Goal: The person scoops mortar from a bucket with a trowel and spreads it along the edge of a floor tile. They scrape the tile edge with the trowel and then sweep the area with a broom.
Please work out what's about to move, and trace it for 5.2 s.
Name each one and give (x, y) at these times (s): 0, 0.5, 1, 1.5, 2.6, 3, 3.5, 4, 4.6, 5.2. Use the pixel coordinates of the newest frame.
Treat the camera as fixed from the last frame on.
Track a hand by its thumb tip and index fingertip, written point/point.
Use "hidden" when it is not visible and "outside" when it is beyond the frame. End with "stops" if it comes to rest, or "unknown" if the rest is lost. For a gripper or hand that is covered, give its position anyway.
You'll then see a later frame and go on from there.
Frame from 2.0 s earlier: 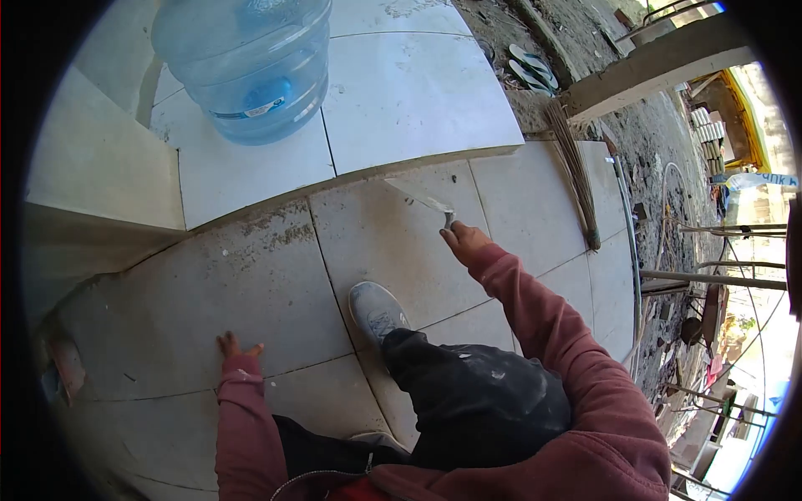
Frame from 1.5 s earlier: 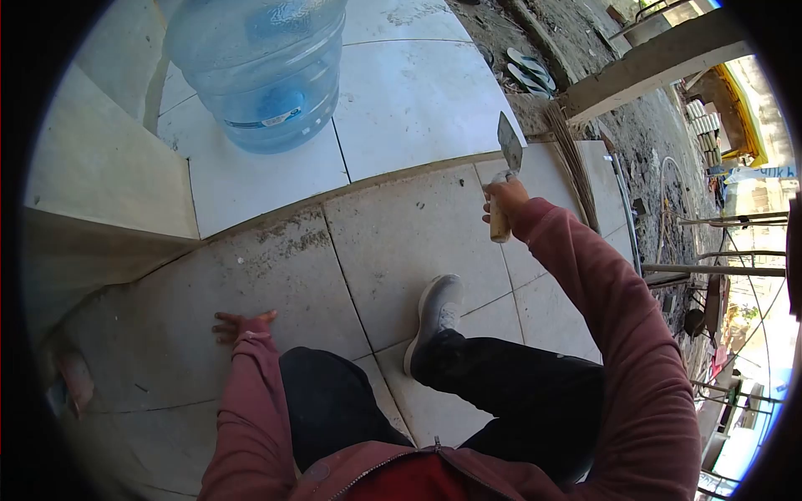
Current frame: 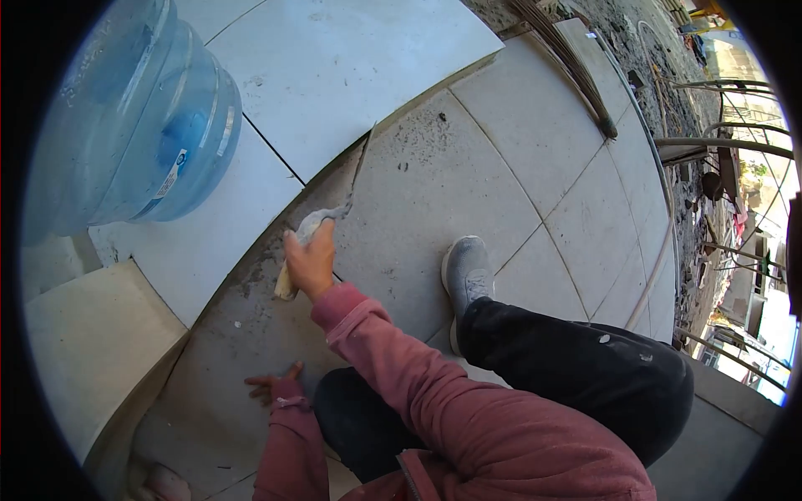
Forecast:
metal trowel with wooden handle: (336, 212) (333, 213) (331, 234) (370, 177) (453, 112) (465, 106) (497, 80) (450, 101) (470, 89) (483, 85)
right hand: (292, 231)/(311, 227) (287, 226)/(309, 217) (288, 255)/(307, 249) (313, 210)/(330, 203) (412, 121)/(421, 119) (429, 116)/(433, 114) (463, 87)/(461, 86) (409, 101)/(411, 103) (432, 82)/(434, 84) (444, 89)/(447, 90)

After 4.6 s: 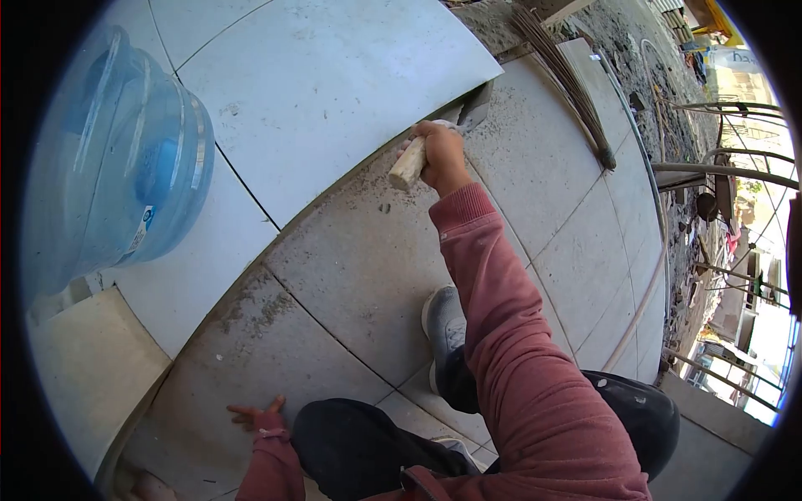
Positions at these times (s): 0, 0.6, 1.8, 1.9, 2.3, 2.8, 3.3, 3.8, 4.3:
metal trowel with wooden handle: (461, 127) (477, 121) (285, 300) (306, 272) (334, 234) (395, 174) (434, 140) (415, 160) (430, 151)
right hand: (419, 118)/(421, 119) (433, 124)/(437, 124) (240, 322)/(252, 314) (259, 287)/(271, 282) (285, 244)/(293, 240) (347, 183)/(350, 180) (391, 151)/(390, 149) (374, 171)/(377, 168) (386, 163)/(389, 161)

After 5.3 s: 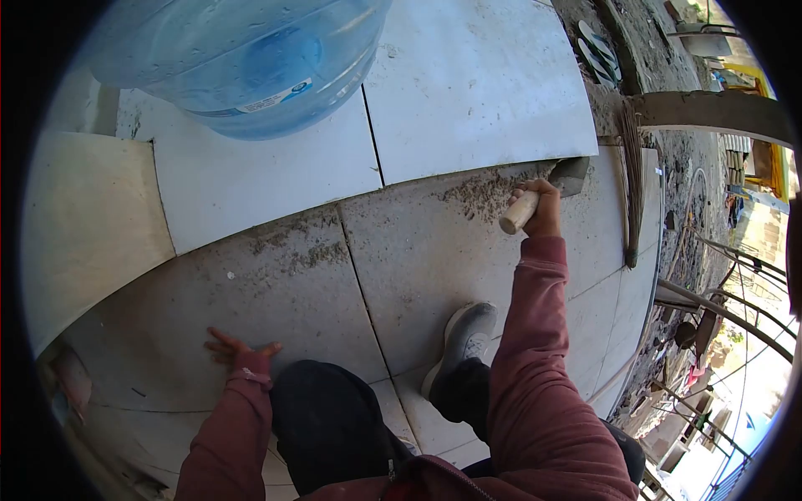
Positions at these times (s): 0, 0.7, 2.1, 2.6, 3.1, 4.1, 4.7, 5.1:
metal trowel with wooden handle: (559, 185) (513, 257) (374, 387) (364, 406) outside outside (287, 498) (305, 499)
brown stick broom: (633, 185) (633, 185) (628, 184) (612, 181) (418, 291) (405, 344) (454, 355) (406, 316)
left hand: (272, 346)/(210, 328) (276, 346)/(205, 337) (403, 416)/(392, 409) (396, 425)/(387, 420) (295, 499)/(292, 493) outside outside/(321, 494) outside/(342, 495)
right hand: (530, 183)/(530, 183) (491, 307)/(500, 287) (631, 246)/(648, 248) (618, 256)/(627, 254) (546, 375)/(555, 354) (436, 419)/(442, 415) (452, 428)/(459, 423) (462, 403)/(481, 391)

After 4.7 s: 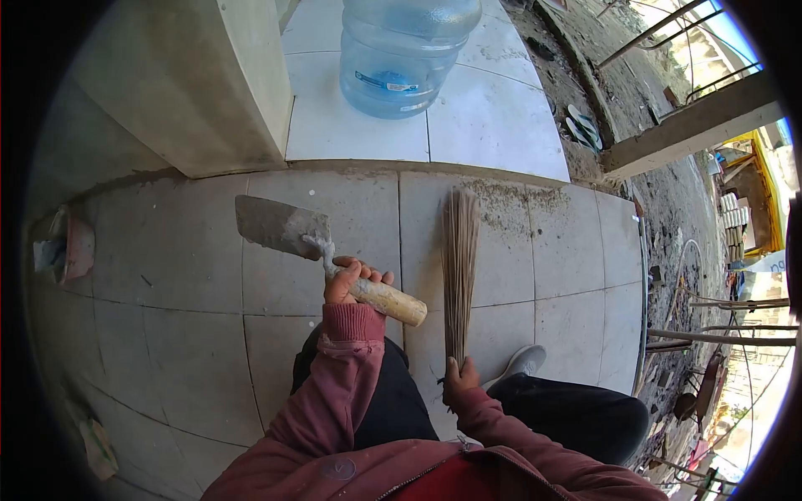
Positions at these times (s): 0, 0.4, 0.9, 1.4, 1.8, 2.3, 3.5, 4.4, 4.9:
metal trowel with wooden handle: (322, 245) (345, 236) (398, 222) (422, 219) (446, 224) (494, 236) (522, 269) (501, 246) (501, 256)
brown stick broom: (459, 286) (429, 239) (349, 265) (556, 250) (472, 266) (427, 233) (427, 236) (635, 286) (584, 249)
left hand: (355, 264)/(348, 263) (379, 256)/(371, 255) (427, 249)/(416, 246) (442, 247)/(432, 242) (461, 257)/(453, 252) (502, 303)/(499, 295) (506, 329)/(507, 319) (496, 301)/(498, 293) (493, 295)/(493, 288)
right hand: (450, 359)/(457, 365) (464, 309)/(479, 308) (447, 340)/(460, 329) (555, 325)/(562, 329) (482, 338)/(492, 341) (464, 335)/(468, 333) (485, 307)/(493, 299) (632, 329)/(635, 338) (608, 295)/(608, 302)

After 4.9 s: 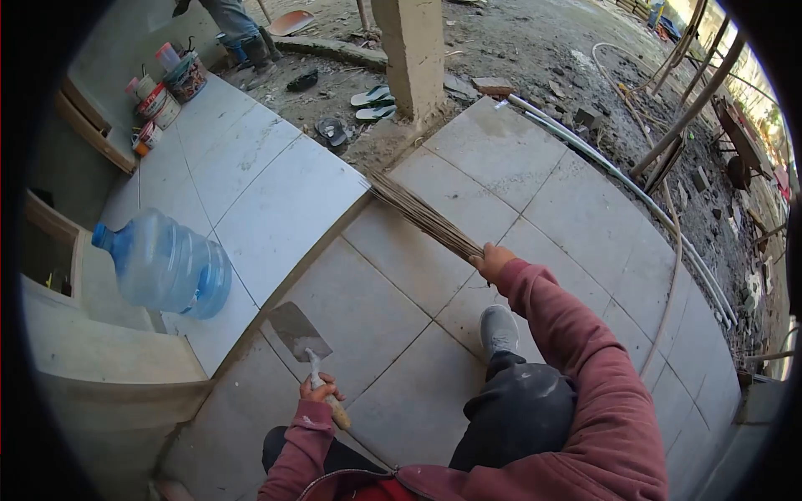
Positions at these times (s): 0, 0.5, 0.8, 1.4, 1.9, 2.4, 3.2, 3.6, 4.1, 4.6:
metal trowel with wooden handle: (311, 354) (399, 250) (436, 211) (416, 193) (410, 184) (413, 183) (409, 177) (425, 158) (416, 180) (422, 168)
brown stick broom: (434, 225) (536, 192) stops
left hand: (330, 387)/(329, 380) (412, 269)/(408, 264) (423, 256)/(401, 255) (409, 269)/(355, 268) (410, 270)/(356, 267) unknown
right hand: (479, 257)/(494, 257) (474, 244)/(481, 220) (442, 239)/(442, 237) (437, 217)/(436, 207) (438, 205)/(430, 196) (442, 200)/(430, 190) (439, 197)/(429, 190) (437, 189)/(440, 177) (435, 199)/(439, 191) (436, 191)/(436, 181)

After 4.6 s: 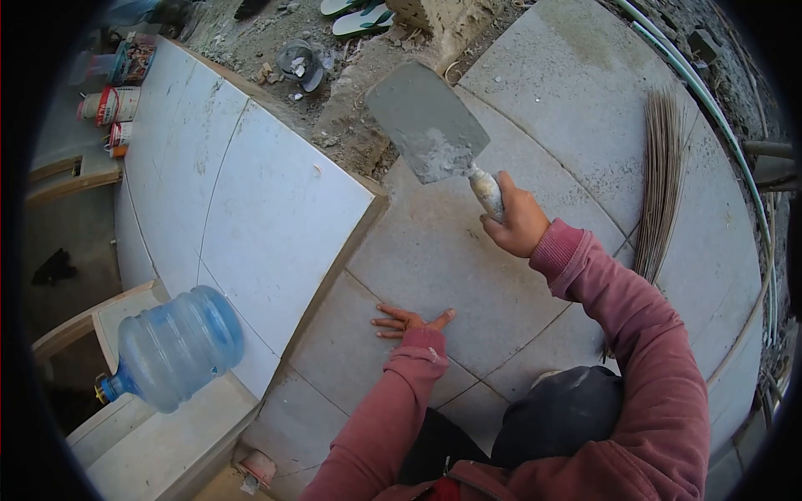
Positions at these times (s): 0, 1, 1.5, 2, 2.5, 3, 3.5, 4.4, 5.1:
metal trowel with wooden handle: (464, 165) (438, 200) (446, 174) (448, 169) (440, 194) (442, 203) (434, 198) (437, 195) (438, 160)
right hand: (494, 220)/(495, 197) (501, 218)/(497, 198) (500, 215)/(496, 196) (504, 212)/(500, 192) (503, 211)/(497, 194) (503, 217)/(497, 199) (498, 209)/(492, 190) (500, 205)/(492, 187) (504, 200)/(496, 183)

